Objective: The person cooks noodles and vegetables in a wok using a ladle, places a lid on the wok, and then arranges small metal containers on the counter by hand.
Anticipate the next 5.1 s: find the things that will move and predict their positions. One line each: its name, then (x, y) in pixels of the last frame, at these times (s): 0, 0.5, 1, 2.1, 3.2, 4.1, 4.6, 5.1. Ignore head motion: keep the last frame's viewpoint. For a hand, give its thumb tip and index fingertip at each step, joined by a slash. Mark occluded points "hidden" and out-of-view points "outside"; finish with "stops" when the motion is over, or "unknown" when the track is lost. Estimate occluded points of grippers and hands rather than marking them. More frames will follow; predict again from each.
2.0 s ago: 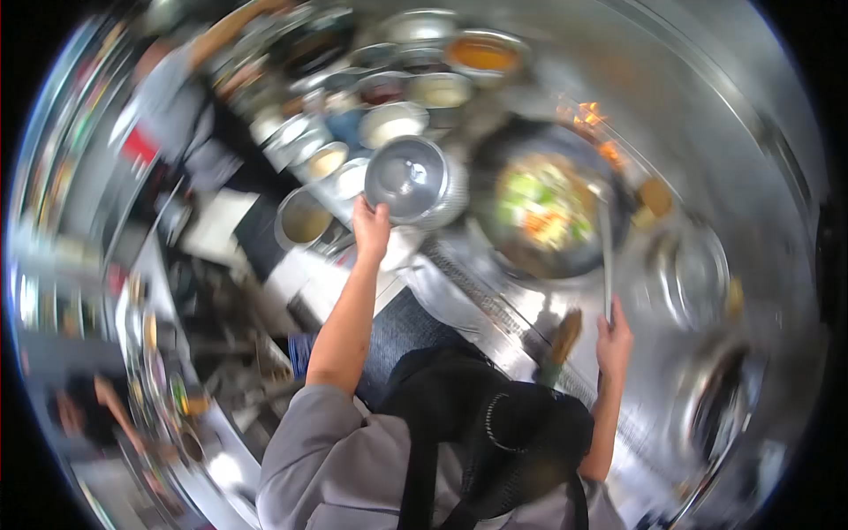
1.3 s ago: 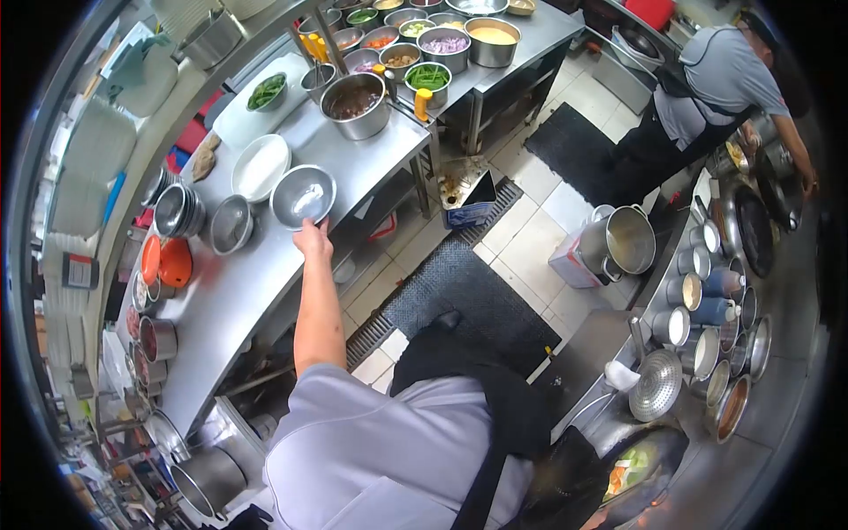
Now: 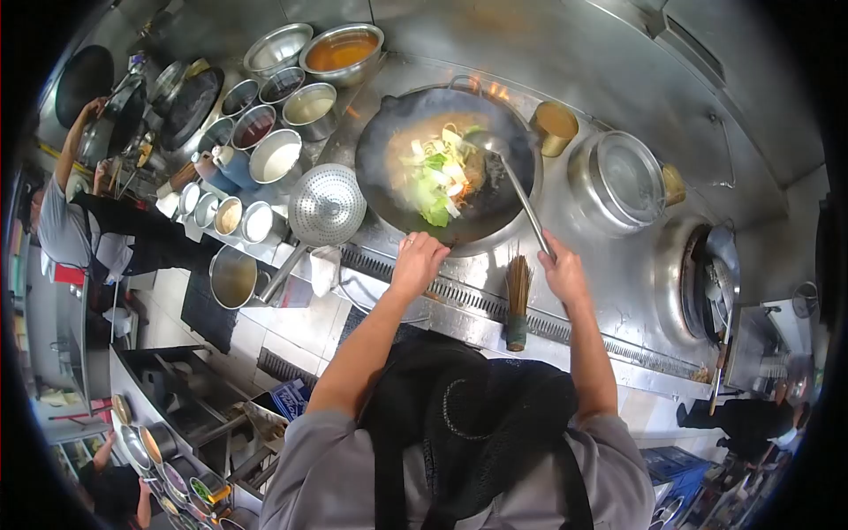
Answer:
long-handled metal ladle: (515, 185) (487, 174) (436, 202) (492, 201) (474, 228) (503, 205) (474, 182) (496, 190)
white cloth: (325, 270) (325, 270) (325, 260) (408, 247) stops
noodles and vegetables: (441, 172) (424, 172) (402, 173) (418, 151) (432, 163) (416, 149) stops
left hand: (447, 251)/(440, 252) (425, 255)/(424, 244) (329, 276)/(315, 259) (397, 228)/(417, 236) (414, 235)/(413, 228) stops
right hand: (544, 254)/(546, 229) (499, 230)/(504, 213) (476, 264)/(469, 236) (487, 262)/(501, 240) (533, 295)/(518, 267) (521, 283)/(530, 256) (486, 246)/(493, 221) (505, 261)/(514, 238)

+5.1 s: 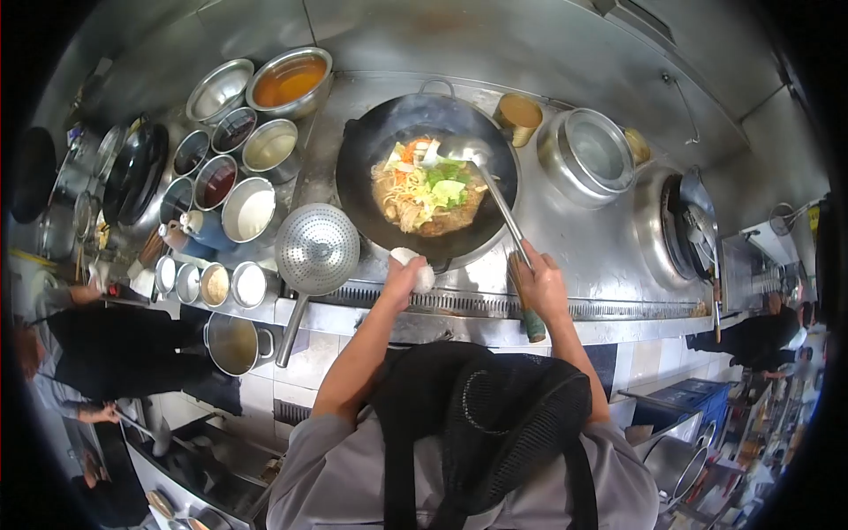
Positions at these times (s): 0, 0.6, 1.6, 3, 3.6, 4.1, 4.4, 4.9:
long-handled metal ladle: (500, 203) (462, 196) (496, 221) (437, 208) (517, 212) (445, 212) (489, 232) (499, 223)
noodles and vegetables: (428, 187) (430, 189) (410, 177) (423, 195) (425, 192) (425, 192) (428, 203) (417, 188)
right hand: (524, 268)/(527, 244) (488, 246)/(489, 226) (541, 295)/(539, 269) (483, 261)/(474, 236) (542, 280)/(547, 256) (485, 262)/(478, 238) (555, 283)/(545, 262) (537, 280)/(536, 255)

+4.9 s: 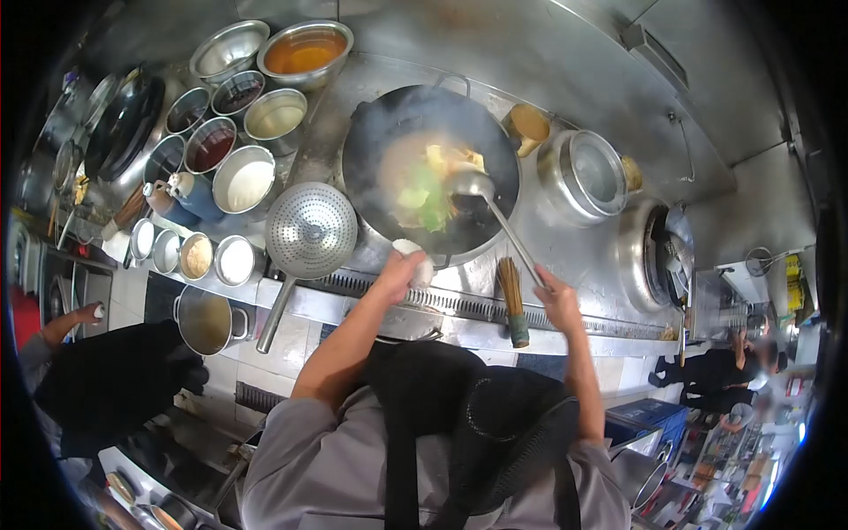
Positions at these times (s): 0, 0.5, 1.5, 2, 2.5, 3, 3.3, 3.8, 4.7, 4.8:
long-handled metal ladle: (507, 229) (470, 186) (485, 246) (507, 251) (501, 176) (465, 239) (531, 248) (503, 214) (455, 201) (445, 218)
noodles and vegetables: (431, 183) (434, 183) (456, 184) (441, 179) (433, 175) (442, 182) (445, 181) (422, 169) (440, 192) (439, 186)
right hand: (537, 289)/(539, 265) (481, 237)/(487, 219) (530, 299)/(523, 274) (552, 306)/(548, 282) (510, 223)/(516, 207) (519, 292)/(511, 271) (597, 300)/(585, 279) (518, 273)/(522, 257) (477, 238)/(476, 222) (479, 265)/(476, 243)

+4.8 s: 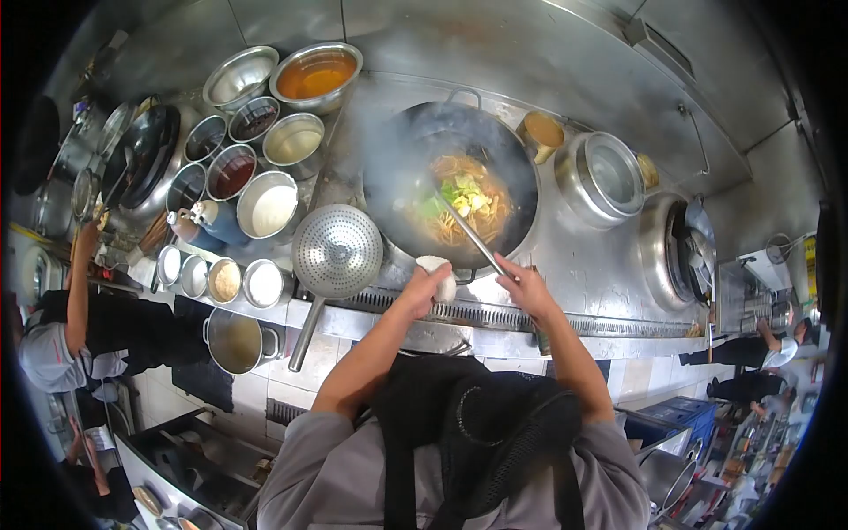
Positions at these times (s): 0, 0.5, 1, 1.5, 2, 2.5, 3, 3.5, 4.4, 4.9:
long-handled metal ladle: (468, 233) (562, 256) (523, 224) (489, 197) (469, 238) (498, 257) (545, 282) (510, 279) (523, 274) (534, 281)
white cloth: (440, 278) (440, 278) (440, 278) (440, 278) (442, 277) (445, 278) (451, 341) (453, 311) (458, 311) (456, 339)
black wok: (450, 185) (452, 190) (451, 188) (448, 186) (448, 185) (455, 190) (462, 240) (469, 216) (476, 220) (470, 231)
noodles and vegetables: (460, 201) (463, 193) (450, 183) (454, 207) (459, 202) (461, 201) (464, 225) (479, 239) stops
left hand: (449, 266)/(445, 260) (448, 268)/(446, 263) (449, 269)/(447, 264) (446, 265)/(445, 264) (448, 267)/(446, 264) (452, 273)/(447, 266) (463, 312)/(459, 302) (459, 304)/(457, 297) (463, 307)/(462, 303) (463, 328)/(457, 317)
right hand: (504, 277)/(499, 256) (625, 312)/(620, 288) (533, 289)/(537, 272) (504, 256)/(504, 242) (514, 290)/(510, 266) (530, 302)/(527, 277) (592, 328)/(580, 301) (556, 321)/(544, 299) (569, 319)/(554, 298) (573, 329)/(567, 307)

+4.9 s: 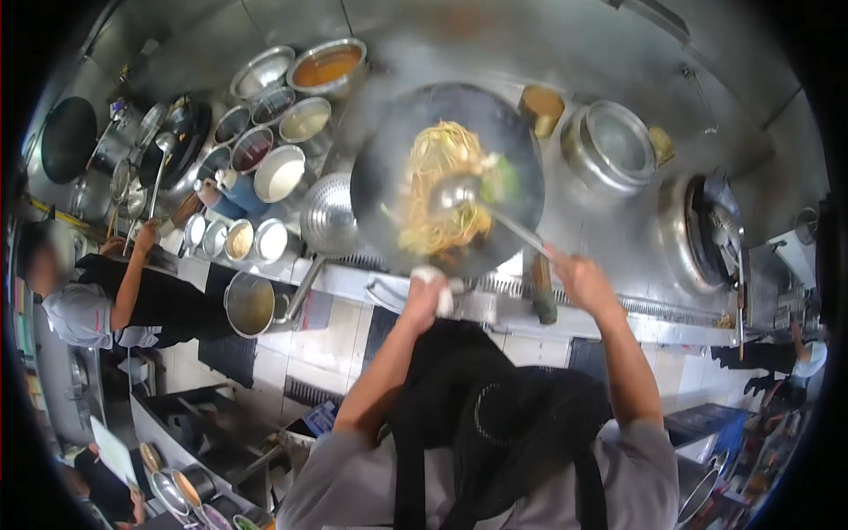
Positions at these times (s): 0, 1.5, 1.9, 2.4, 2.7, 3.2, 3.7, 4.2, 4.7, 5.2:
long-handled metal ladle: (510, 225) (505, 186) (506, 204) (467, 173) (496, 148) (465, 202) (517, 199) (517, 176) (492, 155) (449, 179)
white cloth: (436, 289) (430, 232) stops
black wok: (448, 182) (436, 149) stops
noodles and vegetables: (448, 189) (428, 146) (442, 153) (427, 148) (425, 157) (434, 158) (428, 139) (434, 142) (423, 152) (436, 152)
left hand: (443, 277)/(439, 267) (433, 218)/(437, 218) stops
right hand: (557, 278)/(549, 254) (581, 227)/(558, 201) (539, 262)/(540, 237) (477, 226)/(486, 212) (504, 195)/(515, 176) (519, 247)/(506, 223) (587, 256)/(576, 225) (514, 234)/(527, 218) (498, 204)/(507, 183) (495, 225)/(485, 201)

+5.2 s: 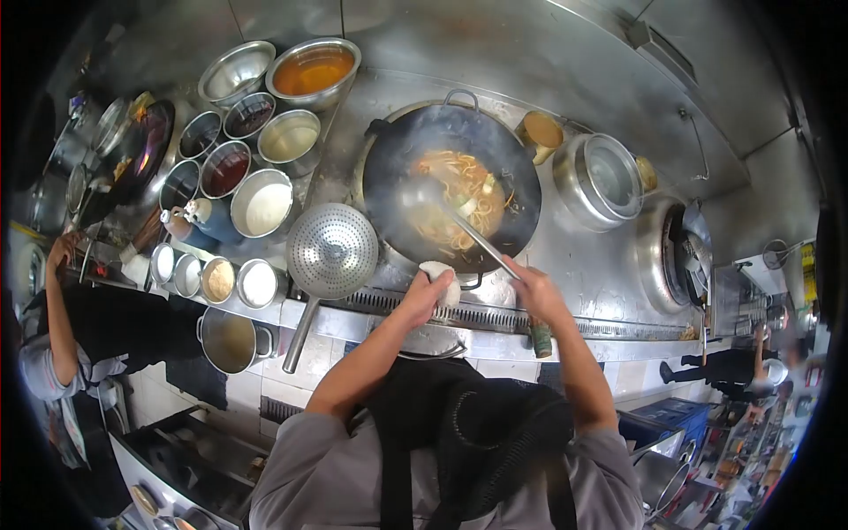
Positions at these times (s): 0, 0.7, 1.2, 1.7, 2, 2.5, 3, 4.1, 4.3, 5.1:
long-handled metal ladle: (469, 231) (530, 314) (507, 302) (502, 241) (529, 264) (500, 260) (516, 248) (555, 254) (548, 276) (512, 206)
white cloth: (444, 282) (453, 317) (444, 316) (442, 282) (435, 317) (448, 303) (448, 287) (441, 280) stops
black wok: (452, 189) (466, 227) (466, 220) (459, 189) (454, 219) (466, 208) (461, 197) (455, 188) stops
noodles and vegetables: (456, 199) (470, 219) (461, 235) (459, 194) (455, 217) (461, 221) (467, 205) (470, 201) (469, 199) (443, 198)
left hand: (451, 273)/(450, 270) (464, 303)/(461, 303) (453, 308)/(446, 300) (454, 272)/(448, 264) (448, 301)/(439, 287) (455, 297)/(450, 290) (457, 279)/(450, 272) (448, 270)/(445, 266) stops
right hand: (515, 282)/(507, 258) (596, 355)/(587, 334) (551, 358)/(548, 335) (529, 298)/(529, 273) (572, 312)/(566, 284) (543, 307)/(533, 282) (553, 311)/(552, 288) (622, 304)/(615, 281) (609, 331)/(603, 307) (518, 263)/(524, 245)

